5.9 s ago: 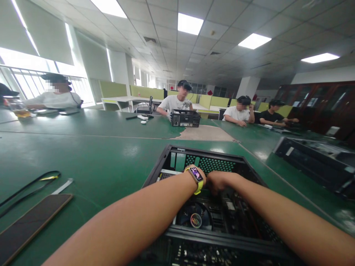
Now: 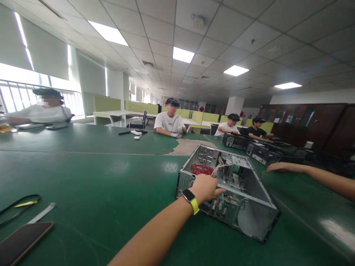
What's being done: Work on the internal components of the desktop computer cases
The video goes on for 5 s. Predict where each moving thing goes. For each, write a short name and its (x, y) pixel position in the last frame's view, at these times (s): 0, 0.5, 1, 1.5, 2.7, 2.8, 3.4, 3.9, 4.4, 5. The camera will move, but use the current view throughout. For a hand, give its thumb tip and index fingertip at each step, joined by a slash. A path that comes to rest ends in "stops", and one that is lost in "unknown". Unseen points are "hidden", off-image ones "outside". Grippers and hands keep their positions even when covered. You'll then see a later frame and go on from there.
silver computer case: (227, 191) (213, 202) (202, 220) stops
red graphics card: (202, 170) (202, 170) (189, 184) (175, 199) (179, 254) stops
green RAM stick: hidden hidden hidden hidden (175, 201) (175, 201) (186, 199) (193, 203) (192, 191) (179, 217)
beige cable bundle: (220, 168) (220, 168) (220, 168) (220, 168) (202, 168) (200, 167) (204, 176) stops
left hand: (227, 192)/(213, 186) (226, 230)/(211, 224) unknown

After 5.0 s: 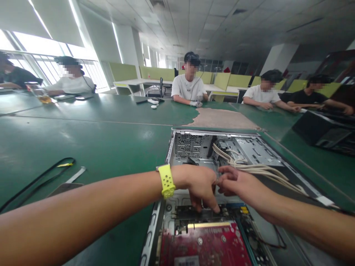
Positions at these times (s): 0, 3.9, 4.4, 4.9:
left hand: (218, 211)/(211, 207) (190, 214)/(191, 209) (187, 227)/(185, 213) (200, 239)/(181, 212)
right hand: (217, 185)/(214, 175) (241, 239)/(248, 233) unknown

